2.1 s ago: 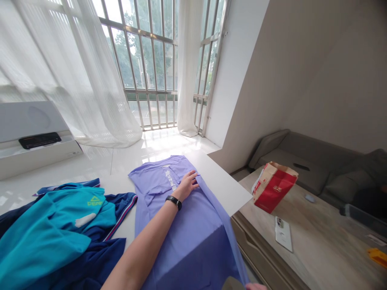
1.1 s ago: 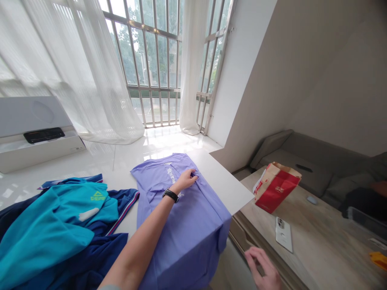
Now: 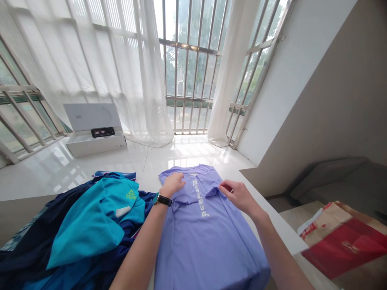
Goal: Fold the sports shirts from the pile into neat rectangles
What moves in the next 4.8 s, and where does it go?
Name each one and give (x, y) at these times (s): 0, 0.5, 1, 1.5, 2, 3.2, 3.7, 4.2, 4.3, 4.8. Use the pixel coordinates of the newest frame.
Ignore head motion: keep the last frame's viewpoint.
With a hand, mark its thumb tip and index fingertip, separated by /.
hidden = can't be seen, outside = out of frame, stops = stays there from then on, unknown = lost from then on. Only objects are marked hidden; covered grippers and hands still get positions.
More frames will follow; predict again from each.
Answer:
lavender sports shirt: (203, 228) (198, 216) (198, 220) (198, 219) (202, 219) stops
left hand: (184, 182)/(184, 179) (186, 183)/(186, 181) (187, 182)/(187, 181) (188, 182)/(189, 181) (201, 187)/(201, 182) (203, 192)/(205, 191) (202, 195)/(205, 194) (199, 195)/(201, 198) (199, 195)/(202, 194) (200, 194)/(203, 195)
right hand: (219, 186)/(219, 190) (196, 177)/(199, 178) (196, 177)/(201, 178) (200, 171)/(200, 174) (197, 170)/(198, 174) (211, 172)/(210, 172) (213, 170)/(210, 171) (216, 169)/(214, 169) stops

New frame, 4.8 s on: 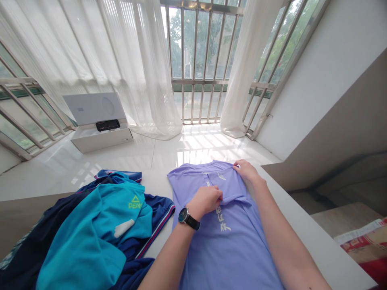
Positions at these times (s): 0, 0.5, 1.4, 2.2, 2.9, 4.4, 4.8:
lavender sports shirt: (221, 230) (225, 241) (225, 244) (219, 236) (221, 236) (225, 232) (225, 231)
left hand: (218, 200)/(221, 202) (216, 198)/(220, 199) (218, 196)/(220, 195) (216, 179)/(217, 175) (223, 183)/(225, 179) (222, 195)/(223, 187) (220, 195)/(222, 186)
right hand: (234, 167)/(233, 168) (243, 184)/(243, 185) (262, 222)/(262, 225) (236, 187)/(234, 189) (237, 186)/(235, 189) (237, 174)/(240, 178) (237, 172)/(238, 172)

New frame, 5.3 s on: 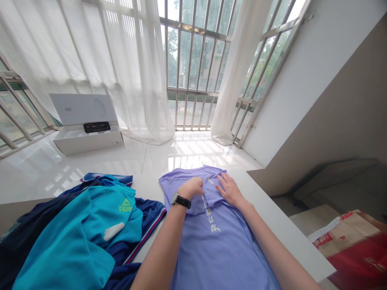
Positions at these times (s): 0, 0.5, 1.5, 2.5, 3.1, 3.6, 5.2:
lavender sports shirt: (212, 232) (211, 230) (206, 238) (208, 239) (209, 243) (214, 258) outside
left hand: (203, 192)/(204, 190) (209, 189)/(208, 179) (188, 194)/(183, 184) (190, 196)/(177, 181) (192, 196)/(177, 182) (189, 201)/(183, 184) outside
right hand: (216, 185)/(217, 176) (207, 198)/(211, 181) (201, 204)/(203, 186) (211, 188)/(218, 173) (222, 180)/(223, 172) (272, 274)/(264, 244) unknown

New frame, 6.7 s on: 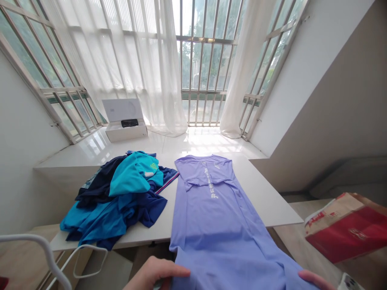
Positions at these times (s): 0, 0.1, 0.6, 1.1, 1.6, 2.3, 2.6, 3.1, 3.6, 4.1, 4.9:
lavender sports shirt: (214, 214) (214, 214) (213, 212) (214, 204) (213, 199) (212, 198) (213, 197) (213, 197) (213, 197) (213, 197) (208, 197)

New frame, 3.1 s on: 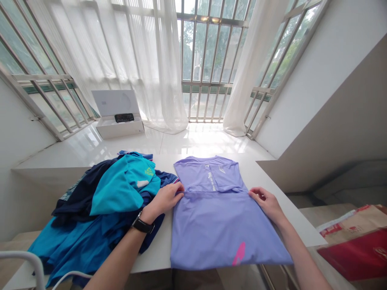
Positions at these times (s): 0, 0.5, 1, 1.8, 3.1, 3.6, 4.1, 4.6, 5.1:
left hand: (182, 194)/(184, 193) (178, 202)/(181, 202) (178, 200)/(179, 200) (184, 200)/(184, 199) (180, 193)/(177, 183) (190, 211)/(186, 193) (192, 217)/(190, 195) (188, 213)/(184, 195) (190, 198)/(193, 194)
right hand: (249, 193)/(250, 194) (255, 200)/(259, 202) (250, 196)/(252, 197) (200, 202)/(198, 191) (184, 192)/(186, 192) (188, 183)/(188, 186) (189, 183)/(190, 187) (188, 187)/(188, 189) (188, 190)/(187, 185)

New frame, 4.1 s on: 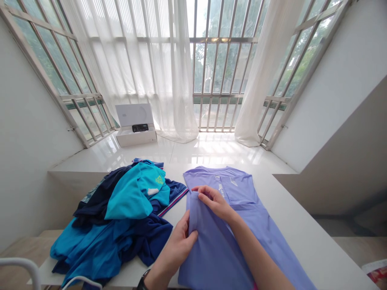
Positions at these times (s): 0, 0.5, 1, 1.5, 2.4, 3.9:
left hand: (200, 231)/(199, 207) (196, 226)/(193, 206) (199, 210)/(202, 206) (193, 211)/(196, 202) (193, 213)/(193, 203) (192, 215)/(193, 205)
right hand: (198, 194)/(199, 198) (197, 198)/(197, 201) (196, 201)/(196, 196) (200, 205)/(200, 203) (198, 213)/(203, 211) (198, 215)/(200, 213)

